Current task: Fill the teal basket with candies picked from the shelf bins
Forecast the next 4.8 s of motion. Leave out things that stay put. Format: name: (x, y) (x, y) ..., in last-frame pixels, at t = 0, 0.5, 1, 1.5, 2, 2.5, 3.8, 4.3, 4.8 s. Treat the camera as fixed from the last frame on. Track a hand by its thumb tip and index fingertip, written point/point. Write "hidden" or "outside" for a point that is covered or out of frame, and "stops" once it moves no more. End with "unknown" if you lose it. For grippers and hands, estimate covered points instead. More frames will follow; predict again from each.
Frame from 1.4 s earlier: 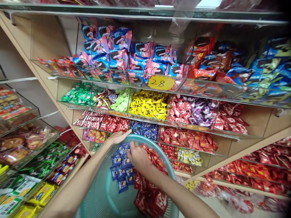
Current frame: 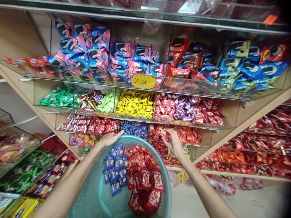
teal plastic basket: (120, 185) (117, 188) (115, 188) (114, 188) (115, 186) (116, 185) (121, 178) (118, 179) (117, 180)
small red candy packet: (161, 132) (147, 140) (131, 141) (126, 144) (119, 150) (121, 151) (124, 148) stops
small red candy packet: hidden hidden hidden hidden hidden hidden hidden (162, 130) (152, 139)
left hand: (122, 133)/(116, 143) (119, 134)/(116, 143) (116, 134)/(112, 144) (116, 134)/(112, 144) (115, 133)/(111, 143) (115, 134)/(112, 142) (120, 132)/(116, 141) (117, 132)/(114, 140) unknown
right hand: (165, 137)/(166, 129) (153, 149)/(153, 138) (138, 139)/(131, 145) (125, 137)/(129, 143) (114, 142)/(122, 143) (119, 144)/(122, 141) (160, 133)/(165, 126) (160, 131)/(167, 125) (147, 145)/(152, 128)

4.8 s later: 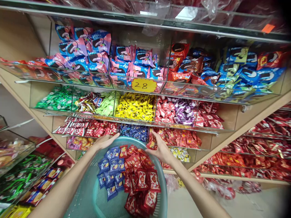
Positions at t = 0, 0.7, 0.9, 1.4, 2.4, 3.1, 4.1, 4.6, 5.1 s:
small red candy packet: (152, 144) (120, 152) (120, 151) (122, 151) (119, 149) stops
small red candy packet: hidden hidden hidden hidden hidden hidden (164, 132) (139, 141) (134, 140)
right hand: (148, 150)/(152, 131) (119, 163)/(115, 145) (119, 162)/(115, 144) (124, 160)/(119, 147) (127, 147)/(125, 140) (158, 131)/(167, 129) (161, 134)/(164, 132) (139, 147)/(143, 135) (133, 143)/(136, 134)

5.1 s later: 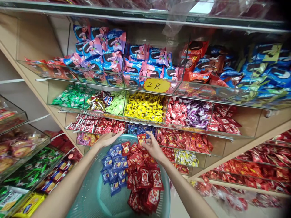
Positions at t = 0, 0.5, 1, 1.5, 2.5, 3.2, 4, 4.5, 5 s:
small red candy packet: (142, 140) (135, 145) (133, 145) stops
small red candy packet: hidden hidden hidden hidden hidden (161, 141) (143, 144) (141, 146) (139, 150)
right hand: (142, 143)/(145, 134) (132, 145)/(135, 140) (131, 149)/(133, 140) unknown

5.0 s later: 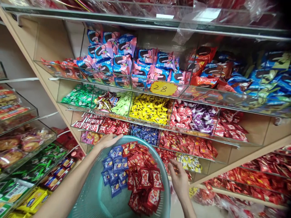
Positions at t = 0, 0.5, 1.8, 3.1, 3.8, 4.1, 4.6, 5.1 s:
teal plastic basket: (120, 185) (123, 182) (120, 179) (118, 178) (117, 177) stops
small blue candy packet: hidden hidden (126, 142) (112, 154) (111, 151) hidden hidden hidden
left hand: (122, 136)/(117, 142) (124, 137)/(120, 142) (128, 134)/(124, 139) (127, 131)/(123, 140) stops
right hand: (170, 164)/(169, 161) (161, 151)/(159, 148) (133, 156)/(128, 148) (107, 157)/(108, 158) (110, 153)/(111, 152) (130, 134)/(132, 135) (144, 131)/(144, 131) (141, 133)/(143, 134)

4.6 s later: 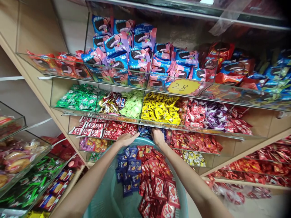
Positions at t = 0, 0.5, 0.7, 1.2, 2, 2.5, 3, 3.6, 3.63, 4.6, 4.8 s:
small blue candy packet: hidden (151, 136) (147, 142) (134, 148) (134, 151) (134, 151) (134, 151) hidden hidden hidden hidden
small blue candy packet: hidden hidden hidden hidden hidden hidden (145, 144) (130, 157) (128, 158) (122, 157) hidden
right hand: (153, 133)/(152, 132) (155, 135)/(156, 137) (153, 137)/(154, 138) (137, 143)/(135, 143) (163, 135)/(162, 133) (165, 135)/(163, 134) (155, 151)/(150, 145) (133, 155)/(133, 157) (131, 155)/(131, 157) (122, 156)/(122, 157) (130, 147)/(133, 146)

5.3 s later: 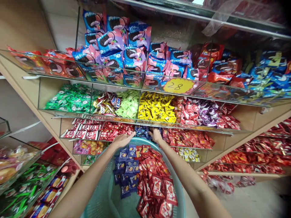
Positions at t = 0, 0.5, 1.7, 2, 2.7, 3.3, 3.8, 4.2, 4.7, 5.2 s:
small blue candy packet: hidden hidden hidden (149, 133) (133, 150) (128, 150) (130, 151) (130, 151) (130, 151) hidden
small blue candy packet: hidden hidden hidden hidden hidden hidden hidden hidden (160, 147) (140, 154)
right hand: (149, 132)/(149, 130) (149, 132)/(148, 132) (146, 135)/(145, 134) (149, 129)/(148, 131) (135, 143)/(137, 148) (129, 142)/(130, 144) (158, 136)/(159, 138) (157, 139)/(158, 143) (161, 141)/(161, 142) (146, 156)/(149, 156)

